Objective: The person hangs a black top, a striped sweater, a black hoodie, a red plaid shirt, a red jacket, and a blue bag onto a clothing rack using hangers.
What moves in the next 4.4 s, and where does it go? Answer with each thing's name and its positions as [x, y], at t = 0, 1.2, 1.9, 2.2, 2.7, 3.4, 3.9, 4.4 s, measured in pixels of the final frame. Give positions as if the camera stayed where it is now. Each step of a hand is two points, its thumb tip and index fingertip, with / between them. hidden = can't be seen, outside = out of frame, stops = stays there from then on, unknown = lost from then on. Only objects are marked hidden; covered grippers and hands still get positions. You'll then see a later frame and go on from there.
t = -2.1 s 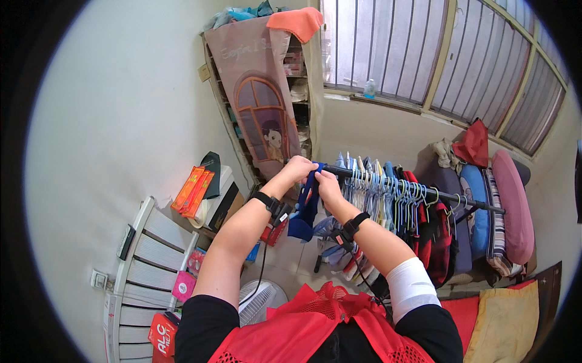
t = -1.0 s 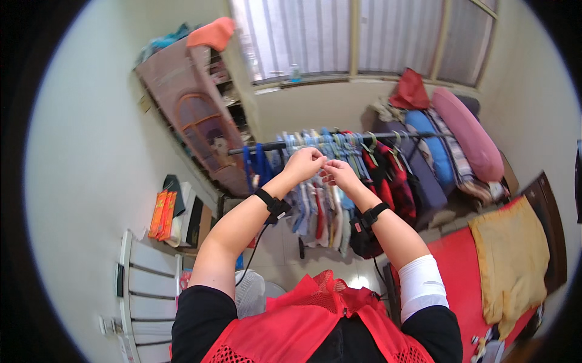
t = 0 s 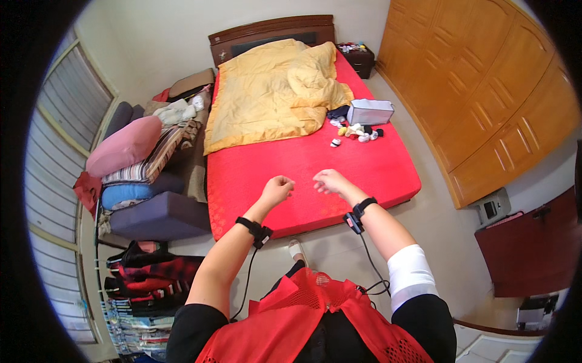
dark navy bag with straps: [337, 113] [337, 113] [336, 112] [341, 118] [340, 140] [341, 162] [341, 171] [336, 176]
gray fabric divider organizer box: [370, 112] [370, 112] [370, 112] [370, 119] [373, 126] [377, 135] [368, 141] [367, 143]
left hand: [294, 181]/[293, 185] [325, 136]/[321, 136] [329, 131]/[324, 125] [332, 128]/[321, 127] [331, 152]/[330, 151] [330, 175]/[332, 167] [327, 192]/[331, 185] [324, 200]/[328, 194]
right hand: [317, 176]/[315, 180] [343, 141]/[343, 138] [333, 117]/[336, 117] [339, 126]/[340, 127] [348, 154]/[345, 152] [345, 151]/[351, 155] [333, 164]/[331, 166] [331, 158]/[329, 165]

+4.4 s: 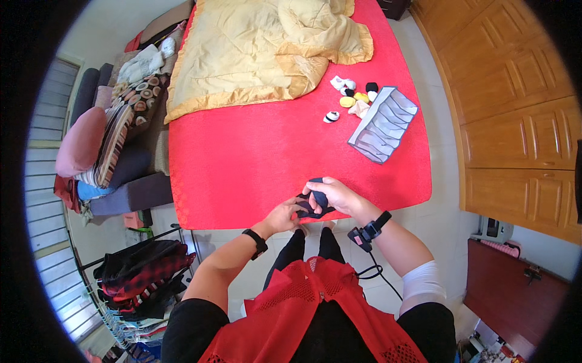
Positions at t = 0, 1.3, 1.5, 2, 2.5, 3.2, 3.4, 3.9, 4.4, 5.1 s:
dark navy bag with straps: [315, 203] [336, 224] [330, 225] [286, 258] [211, 320] outside outside outside outside outside
left hand: [298, 219]/[305, 210] [334, 196]/[325, 188] [321, 173]/[313, 175] [247, 212]/[244, 201] [182, 278]/[211, 267] [172, 339]/[172, 335] [171, 353]/[169, 348] outside outside outside
right hand: [309, 182]/[306, 192] [357, 161]/[358, 152] [336, 151]/[338, 136] [250, 221]/[250, 217] [194, 303]/[200, 301] [181, 357]/[184, 355] [179, 360]/[181, 359] outside outside outside

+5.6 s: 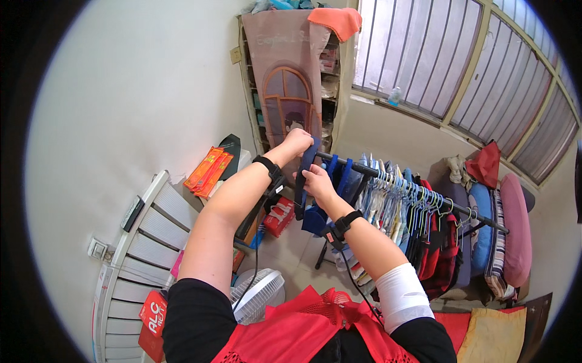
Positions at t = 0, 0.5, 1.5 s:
dark navy bag with straps: [303, 186] [315, 193] [337, 184]
left hand: [312, 143]/[313, 143] [328, 155]/[325, 151] [398, 223]/[393, 220]
right hand: [303, 170]/[299, 169] [324, 177]/[320, 178] [403, 236]/[399, 234]

